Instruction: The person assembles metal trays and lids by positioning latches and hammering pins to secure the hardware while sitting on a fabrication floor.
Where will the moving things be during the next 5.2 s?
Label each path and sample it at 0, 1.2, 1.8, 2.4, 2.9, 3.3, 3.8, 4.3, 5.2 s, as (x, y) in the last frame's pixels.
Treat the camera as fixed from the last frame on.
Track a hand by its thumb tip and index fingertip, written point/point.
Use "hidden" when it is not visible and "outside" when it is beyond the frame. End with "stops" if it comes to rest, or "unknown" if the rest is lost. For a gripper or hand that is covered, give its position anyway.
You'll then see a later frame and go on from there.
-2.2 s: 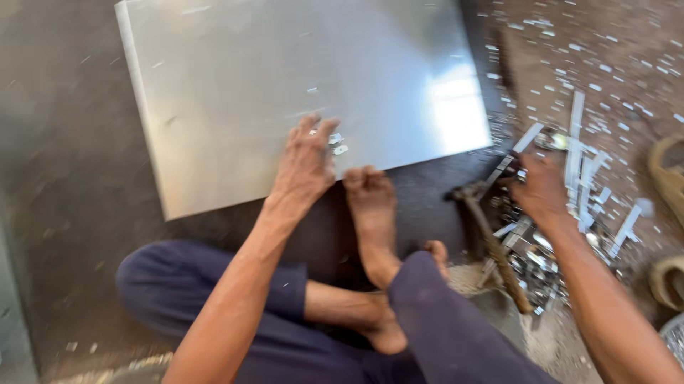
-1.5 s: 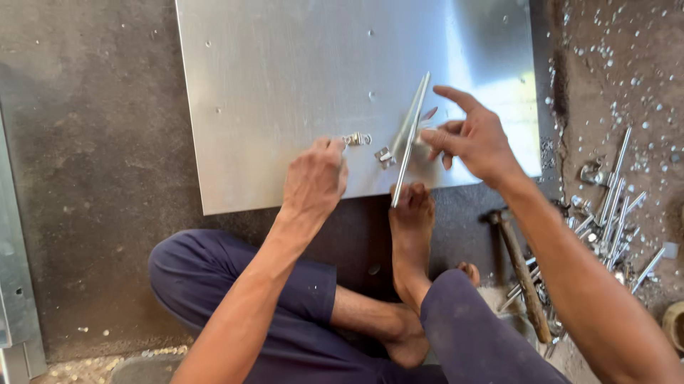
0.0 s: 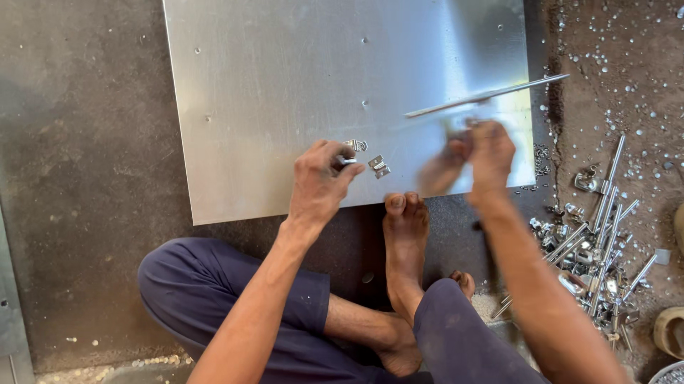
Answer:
steel latch rod with hasp: (486, 97) (467, 124) (505, 102) (481, 140) (475, 194) (448, 188) (408, 227) (413, 233) (410, 227)
small steel rod guide bracket: (347, 160) (364, 164) hidden hidden (370, 194) (413, 214) (409, 242) (416, 249) (411, 244)
small steel rod guide bracket: (356, 145) (356, 145) (356, 145) (356, 145) (356, 145) (356, 145) (402, 147) (391, 153) (383, 160)
short red pencil: (437, 125) (437, 125) (450, 121) (350, 233) (352, 240) (354, 246) stops
left hand: (364, 168)/(353, 156) (382, 167)/(379, 153) (448, 141)/(421, 128) (346, 245)/(339, 231) (372, 204)/(368, 190) (368, 157)/(373, 142) (392, 138)/(400, 137) (393, 149)/(400, 152) (393, 174)/(394, 144)
right hand: (494, 115)/(477, 127) (485, 139)/(468, 145) (525, 128)/(508, 134) (498, 177)/(489, 178) (471, 226)/(458, 226) (477, 205)/(462, 219) (434, 214)/(439, 234) (436, 222)/(438, 240) (437, 215)/(431, 229)

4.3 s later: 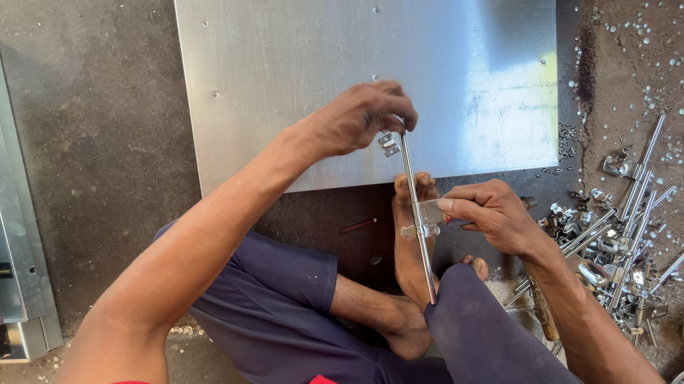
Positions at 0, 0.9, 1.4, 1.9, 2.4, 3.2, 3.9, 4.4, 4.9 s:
steel latch rod with hasp: (418, 213) (415, 207) (401, 194) (448, 103) (402, 125) (385, 146) (378, 148) (374, 148) (383, 141)
small steel rod guide bracket: (420, 230) (416, 225) (400, 213) (428, 113) (382, 135) (385, 164) (382, 164) stops
small steel rod guide bracket: (398, 122) (391, 125) (385, 113) (460, 89) (418, 116) (382, 131) (374, 131) (369, 104) (374, 86)
left hand: (401, 126)/(408, 130) (400, 152)/(402, 121) (373, 105)/(393, 103) (403, 154)/(401, 138) (382, 191)/(387, 169) (373, 176)/(374, 154) (370, 174)/(370, 161) (372, 103)/(354, 92) (376, 123)/(354, 66)
right hand: (443, 203)/(443, 222) (443, 197)/(437, 211) (434, 182)/(421, 189) (471, 133)/(453, 133) (421, 158)/(405, 147) (411, 155)/(403, 138) (410, 160)/(393, 138) (406, 161)/(387, 140) (383, 259)/(366, 242)

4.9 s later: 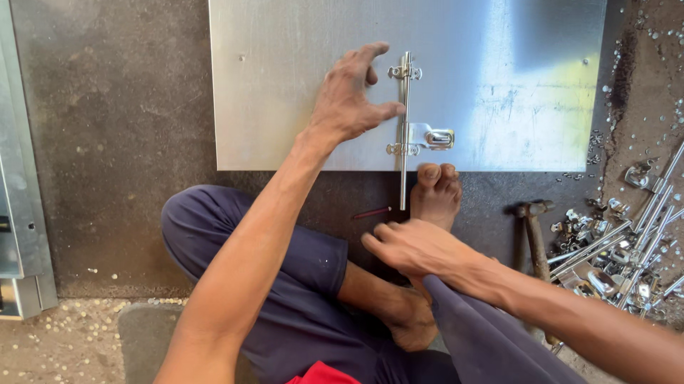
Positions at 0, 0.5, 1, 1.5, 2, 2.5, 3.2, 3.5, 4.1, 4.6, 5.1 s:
steel latch rod with hasp: (406, 132) (403, 141) stops
short red pencil: (373, 212) (405, 185) (439, 156) (425, 162) (404, 159) (453, 92) (423, 70) (403, 73) (461, 158) (474, 158) (454, 166)
left hand: (402, 112)/(385, 48) (402, 155)/(404, 56) (403, 154)/(406, 59) (403, 150)/(405, 58) (402, 147)/(406, 57) (401, 151)/(406, 58) (401, 148)/(404, 58) (401, 146)/(403, 57) (404, 146)/(398, 67) (389, 144)/(383, 129) (432, 164)/(432, 143)
right hand: (394, 253)/(378, 235) (362, 248)/(357, 243) (436, 163)/(437, 149) (419, 168)/(418, 154) (402, 170)/(398, 159) (436, 98)/(435, 95) (417, 75)/(416, 70) (398, 78)/(400, 71) (471, 149)/(455, 151) (462, 157)/(464, 146) (451, 167)/(451, 156)

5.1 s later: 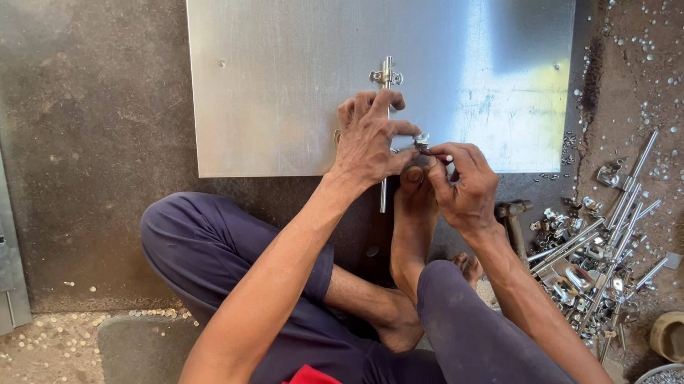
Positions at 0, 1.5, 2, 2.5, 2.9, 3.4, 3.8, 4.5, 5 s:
large shiny metal sheet lid: (381, 77) (381, 77) (397, 53) (389, 56) (389, 71) stops
steel latch rod with hasp: (386, 134) (335, 203) (279, 220) stops
small steel rod guide bracket: (386, 77) (371, 198) (382, 220) stops
small steel latch staple plate: (421, 143) (478, 175) (461, 173) stops
short red pencil: (437, 155) (450, 195) stops
wooden-handled hammer: (516, 237) hidden hidden hidden (532, 273) (524, 259) (487, 238) (558, 260) (463, 229)
round-headed steel punch: hidden hidden hidden hidden hidden (323, 183) (382, 144) stops
left hand: (416, 157)/(416, 137) (346, 206)/(369, 189) (300, 126)/(317, 140) (304, 159)/(317, 162) (361, 227)/(332, 234) (340, 190)/(338, 172) (389, 151)/(388, 136) (386, 151)/(386, 138) (381, 152)/(389, 134)
right hand: (434, 157)/(434, 147) (477, 170)/(481, 165) (542, 143)/(535, 147) (518, 152)/(515, 156) (514, 188)/(518, 186) (514, 279)/(528, 265) (504, 281)/(504, 249) (539, 275)/(534, 241) (492, 269)/(490, 238)

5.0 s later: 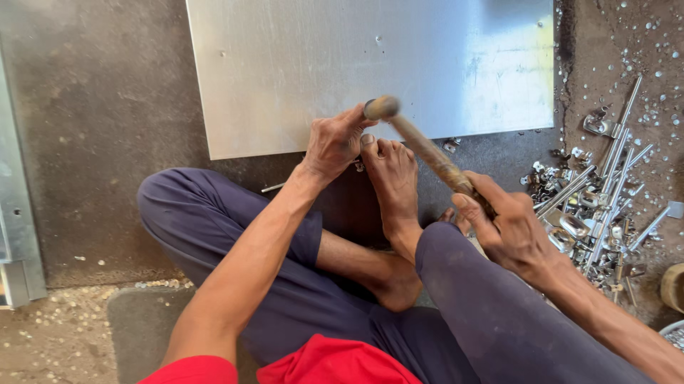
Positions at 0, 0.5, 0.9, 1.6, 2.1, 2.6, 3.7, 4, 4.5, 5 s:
large shiny metal sheet lid: (373, 53) (373, 53) (373, 53) (373, 53) (373, 53) (373, 53) (378, 45) (348, 68) (358, 51) (358, 51)
wooden-handled hammer: (427, 155) (469, 140) (516, 147) (518, 123) (543, 108) (540, 128) (586, 56) (480, 111) (396, 113) (414, 78)
round-headed steel punch: (367, 115) (372, 103) (379, 104) (419, 80) (420, 76) (427, 90) (180, 83) (167, 112) (345, 50) (363, 65)
left hand: (366, 119)/(370, 99) (374, 117)/(373, 100) (377, 114)/(380, 99) (412, 85)/(423, 59) (418, 81)/(426, 63) (423, 102)/(430, 82) (195, 100)/(187, 98) (191, 112)/(186, 100) (347, 61)/(353, 49) (358, 76)/(363, 53)
right hand: (475, 213)/(472, 186) (484, 195)/(482, 174) (505, 201)/(478, 189) (514, 188)/(513, 166) (522, 175)/(519, 157) (528, 192)/(525, 173) (516, 123)/(550, 123) (483, 164)/(492, 156) (426, 160)/(433, 144) (448, 155)/(448, 137)

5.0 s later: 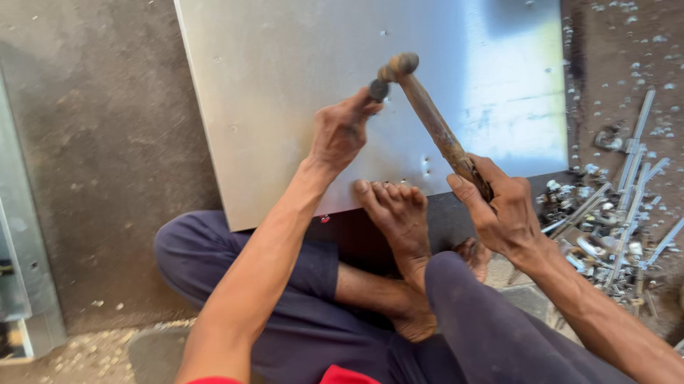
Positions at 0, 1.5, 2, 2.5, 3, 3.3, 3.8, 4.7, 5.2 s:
steel latch rod with hasp: (324, 219) (324, 219) (324, 219) (324, 219) (346, 233) (335, 236) (309, 226) stops
small steel rod guide bracket: hidden hidden hidden hidden (315, 237) (268, 248) (402, 190) (406, 200) (410, 179)
wooden-handled hammer: (436, 126) (518, 255) (521, 265) stops
round-headed steel punch: (375, 94) (337, 218) (313, 212) hidden hidden hidden hidden hidden (397, 238)
left hand: (370, 104)/(375, 83) (337, 228)/(337, 224) (338, 213)/(323, 190) (336, 241)/(330, 208) (309, 243)/(311, 227) (266, 248)/(261, 227) (399, 204)/(406, 188) (393, 214)/(397, 200) (396, 190)/(403, 178)
right hand: (467, 188)/(465, 167) (524, 277)/(534, 258) (508, 195)/(507, 174) (565, 179)/(569, 169) (555, 170)/(563, 160) (555, 163)/(559, 159) (434, 208)/(436, 196) (422, 207)/(415, 194) (424, 182)/(422, 173)

